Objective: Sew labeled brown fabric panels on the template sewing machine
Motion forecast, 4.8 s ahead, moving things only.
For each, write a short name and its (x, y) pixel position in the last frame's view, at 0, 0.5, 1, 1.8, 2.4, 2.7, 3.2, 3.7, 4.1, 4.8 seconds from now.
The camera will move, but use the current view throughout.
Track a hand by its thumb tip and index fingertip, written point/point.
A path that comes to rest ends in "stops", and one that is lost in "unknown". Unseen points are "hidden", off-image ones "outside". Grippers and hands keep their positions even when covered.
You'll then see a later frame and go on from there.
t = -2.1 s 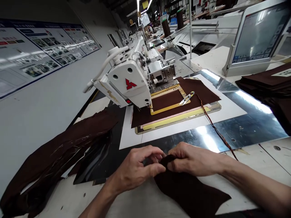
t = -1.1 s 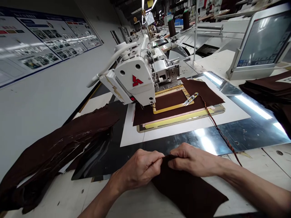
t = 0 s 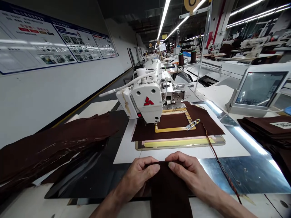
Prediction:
brown fabric panel with label: (170, 194) (166, 197) (165, 201) (161, 206) (161, 207) (161, 208) (160, 210) (160, 214) (158, 216) (155, 212)
left hand: (160, 167)/(163, 171) (161, 170)/(163, 177) (160, 171)/(162, 180) (159, 176)/(162, 184) (159, 174)/(163, 182) (162, 176)/(165, 182) (162, 173)/(161, 185) (162, 179)/(165, 186) (162, 180)/(165, 190) (155, 176)/(159, 179)
right hand: (172, 164)/(167, 167) (172, 171)/(164, 173) (175, 176)/(163, 177) (169, 174)/(167, 182) (168, 173)/(175, 184) (167, 174)/(172, 185) (167, 177)/(171, 187) (168, 183)/(172, 190) (173, 187)/(174, 191) (171, 181)/(170, 188)

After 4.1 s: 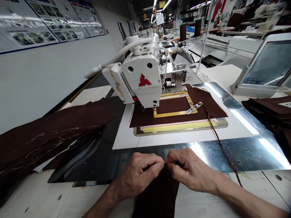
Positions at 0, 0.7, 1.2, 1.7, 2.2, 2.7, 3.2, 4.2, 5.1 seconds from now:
brown fabric panel with label: (158, 196) (154, 192) (159, 193) (161, 191) (163, 188) (166, 185) (169, 189) (180, 196) (184, 198)
left hand: (161, 164)/(164, 173) (153, 160)/(158, 162) (157, 163)/(160, 169) (152, 161)/(159, 165) (152, 159)/(155, 165) (153, 156)/(153, 163) (158, 159)/(160, 161) (156, 162)/(159, 165) (156, 168)/(155, 175)
right hand: (173, 169)/(174, 173) (170, 163)/(169, 170) (168, 161)/(169, 168) (168, 157)/(166, 162) (173, 159)/(165, 165) (169, 153)/(176, 165) (165, 161)/(170, 169) (169, 167)/(174, 173) (170, 165)/(176, 171)

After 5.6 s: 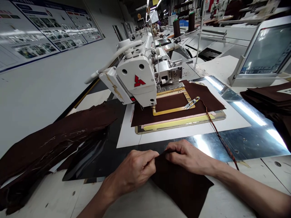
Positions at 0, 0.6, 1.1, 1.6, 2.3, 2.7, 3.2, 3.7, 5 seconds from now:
left hand: (152, 160)/(160, 162) (160, 157)/(165, 156) (158, 159)/(164, 158) (156, 155)/(160, 159) (156, 159)/(159, 166) (154, 161)/(157, 168) (156, 158)/(160, 160) (157, 158)/(162, 160) (158, 161)/(156, 171)
right hand: (169, 157)/(173, 163) (169, 159)/(178, 161) (170, 160)/(175, 165) (170, 158)/(178, 161) (171, 160)/(173, 165) (172, 160)/(172, 166) (170, 158)/(178, 161) (168, 157)/(174, 163) (165, 153)/(162, 154)

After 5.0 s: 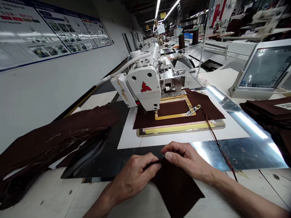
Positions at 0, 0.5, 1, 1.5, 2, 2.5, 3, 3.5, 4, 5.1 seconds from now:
brown fabric panel with label: (176, 187) (162, 186) (165, 188) (167, 191) (172, 195) (171, 196) (173, 194) (174, 196) (169, 199) (161, 200)
left hand: (158, 164)/(155, 174) (154, 165)/(156, 165) (156, 159)/(151, 170) (158, 162)/(154, 173) (161, 165)/(159, 175) (160, 164)/(158, 174) (158, 165)/(156, 175) (159, 167)/(157, 177) (154, 169)/(153, 177) (152, 168)/(152, 176)
right hand: (166, 156)/(163, 157) (166, 159)/(171, 165) (165, 162)/(173, 168) (164, 163)/(164, 166) (164, 164)/(170, 169) (167, 162)/(170, 170) (165, 164)/(170, 169) (165, 168)/(167, 171) (165, 164)/(167, 171) (165, 167)/(174, 175)

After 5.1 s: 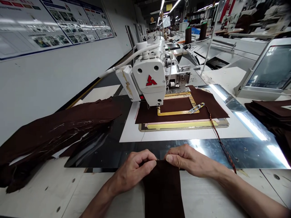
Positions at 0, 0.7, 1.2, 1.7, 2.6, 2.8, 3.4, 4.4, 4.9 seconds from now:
brown fabric panel with label: (163, 191) (165, 194) (165, 193) (171, 197) (175, 175) (172, 174) (171, 172) (174, 181) (170, 173)
left hand: (154, 161)/(154, 169) (160, 163)/(159, 171) (157, 162)/(157, 168) (160, 161)/(158, 171) (142, 181)/(147, 170) (148, 182)/(152, 169) (147, 177)/(153, 167) (148, 181)/(154, 168) unknown
right hand: (168, 161)/(176, 170) (167, 166)/(172, 172) (170, 170)/(165, 170) (169, 165)/(170, 171) (164, 145)/(166, 149) (153, 154)/(158, 156) (159, 144)/(165, 147) (166, 152)/(170, 154) unknown

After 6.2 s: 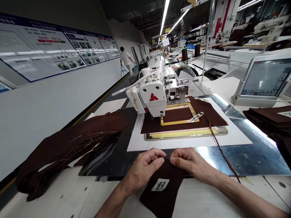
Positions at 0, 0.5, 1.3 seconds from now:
brown fabric panel with label: (163, 188) (164, 193) (168, 192)
left hand: (163, 159)/(164, 158) (160, 154)/(161, 165) (142, 145)/(145, 147)
right hand: (172, 159)/(175, 166) (168, 164)/(173, 171) (170, 162)/(174, 170)

